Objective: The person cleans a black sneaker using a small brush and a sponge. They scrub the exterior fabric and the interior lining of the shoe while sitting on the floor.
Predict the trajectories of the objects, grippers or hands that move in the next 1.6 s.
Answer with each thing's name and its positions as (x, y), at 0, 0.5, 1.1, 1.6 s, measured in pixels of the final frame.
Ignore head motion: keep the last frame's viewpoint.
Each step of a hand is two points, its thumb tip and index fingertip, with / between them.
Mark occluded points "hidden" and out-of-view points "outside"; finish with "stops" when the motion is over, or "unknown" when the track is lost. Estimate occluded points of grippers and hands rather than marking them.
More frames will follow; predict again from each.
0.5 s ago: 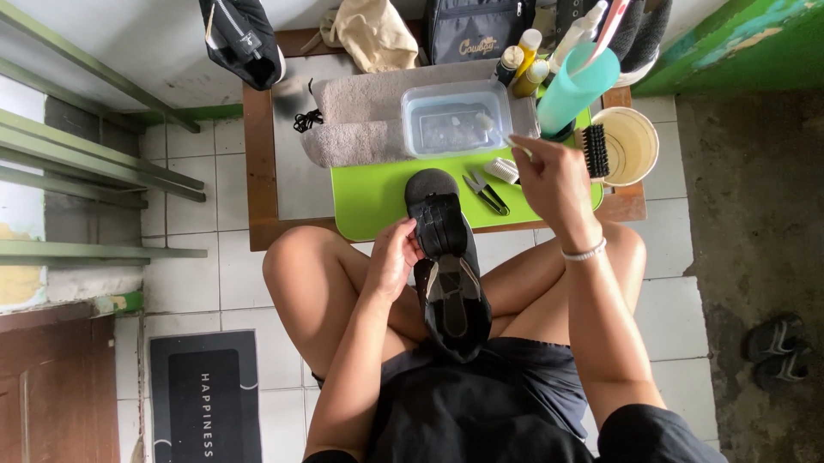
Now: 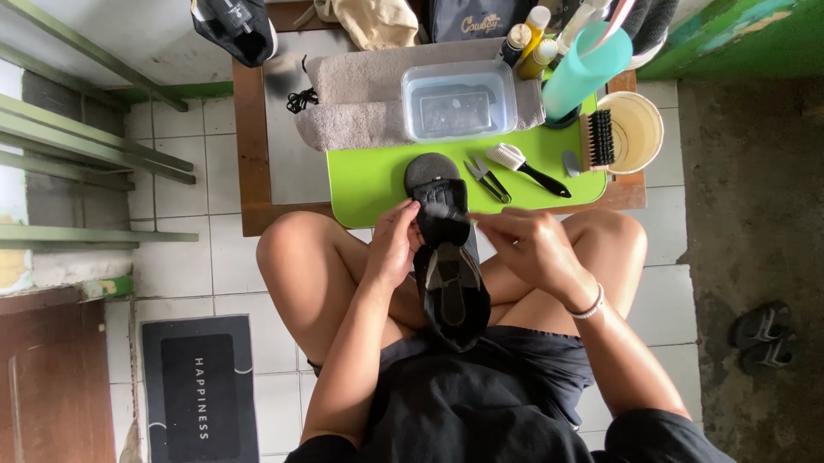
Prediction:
small toothbrush-style brush: (463, 216) (467, 211) (472, 224) (503, 180)
right hand: (482, 225)/(471, 219) (490, 221)/(478, 213) (494, 229)/(482, 228) (523, 193)/(517, 204)

